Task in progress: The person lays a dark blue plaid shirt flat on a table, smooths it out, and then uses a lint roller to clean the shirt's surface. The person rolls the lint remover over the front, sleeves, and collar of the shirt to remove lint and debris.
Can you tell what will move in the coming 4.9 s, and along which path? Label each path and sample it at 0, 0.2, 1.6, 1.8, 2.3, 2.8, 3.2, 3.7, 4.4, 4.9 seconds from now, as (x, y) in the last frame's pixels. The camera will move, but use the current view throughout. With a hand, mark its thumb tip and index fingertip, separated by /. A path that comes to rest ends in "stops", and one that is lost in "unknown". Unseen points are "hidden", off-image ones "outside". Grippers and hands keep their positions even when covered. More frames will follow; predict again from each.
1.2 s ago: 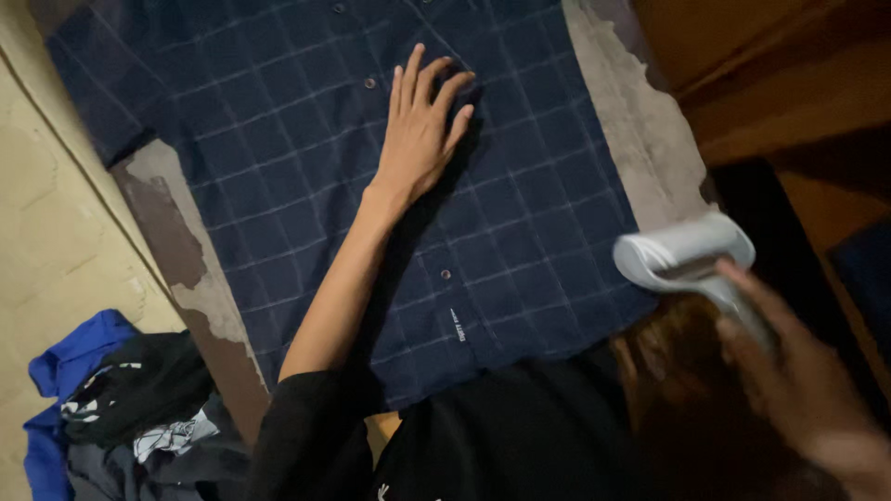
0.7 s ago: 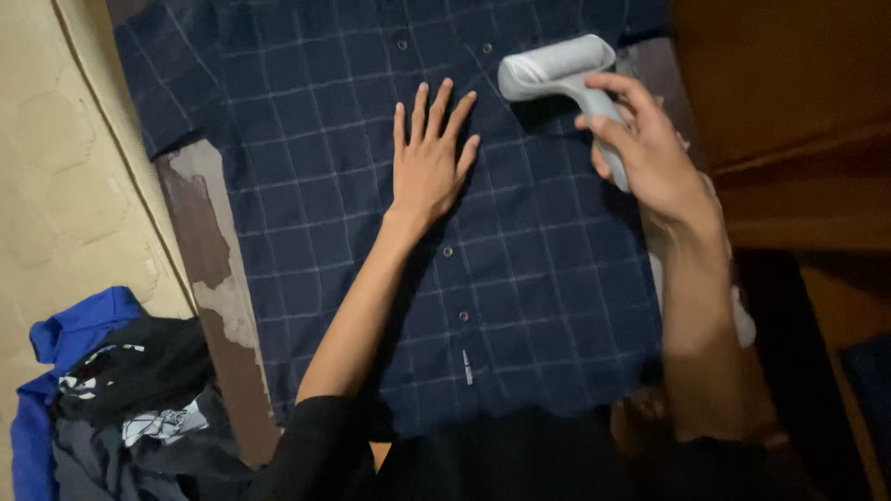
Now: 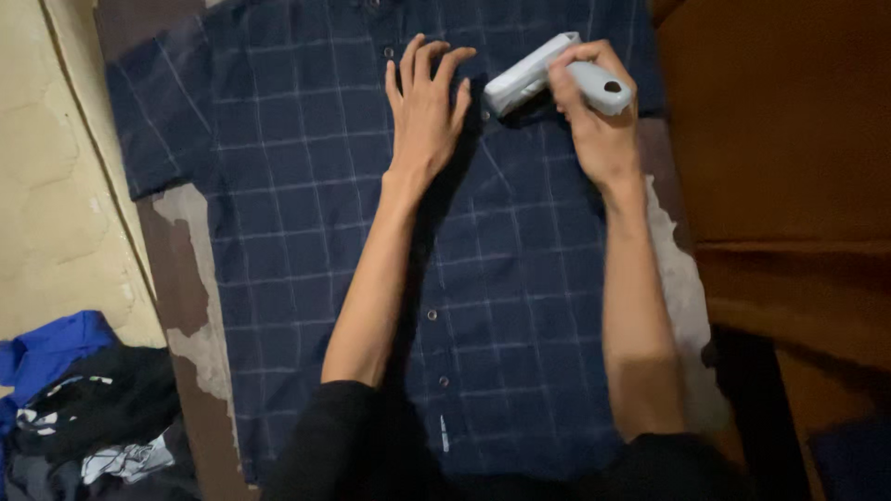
light gray lint roller: (548, 75) (560, 25) (540, 45) (518, 18) (528, 30) (528, 41) outside outside outside outside
left hand: (467, 84)/(468, 50) (459, 62)/(453, 31) (454, 53)/(449, 29) (453, 52)/(449, 28) (454, 51)/(451, 25) (455, 48)/(451, 21) (454, 55)/(445, 6) (464, 55)/outside (455, 31)/outside (457, 33)/outside
right hand: (548, 76)/(556, 68) (582, 18)/(571, 15) (562, 9)/(546, 8) (532, 2)/outside outside (543, 8)/(536, 5) (521, 20)/outside (533, 6)/outside outside outside

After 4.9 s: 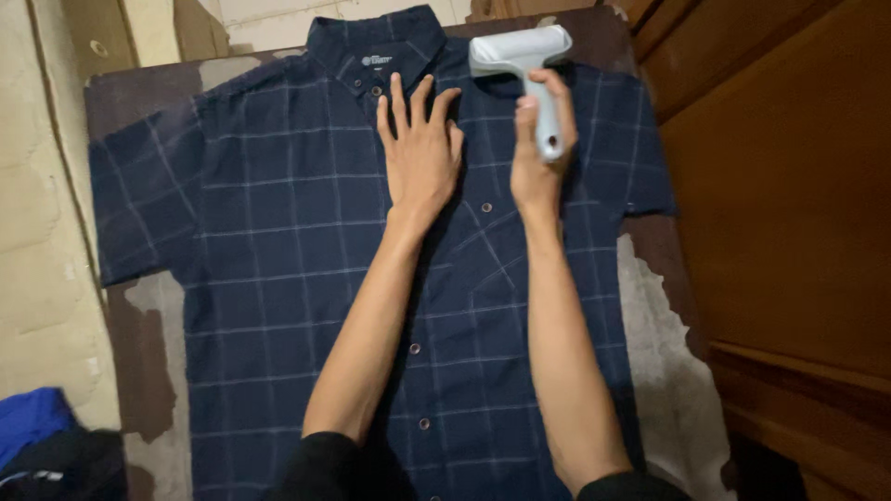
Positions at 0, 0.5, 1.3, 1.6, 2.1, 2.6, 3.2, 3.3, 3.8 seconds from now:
light gray lint roller: (526, 64) (525, 85) (525, 87) (527, 81) (530, 92) (522, 61) (523, 55) (519, 76) (519, 67)
right hand: (527, 99)/(527, 78) (549, 101)/(536, 85) (536, 92)/(525, 85) (533, 92)/(528, 85) (539, 91)/(538, 91) (512, 96)/(521, 78) (515, 85)/(518, 73) (522, 90)/(522, 85) (519, 94)/(521, 86)

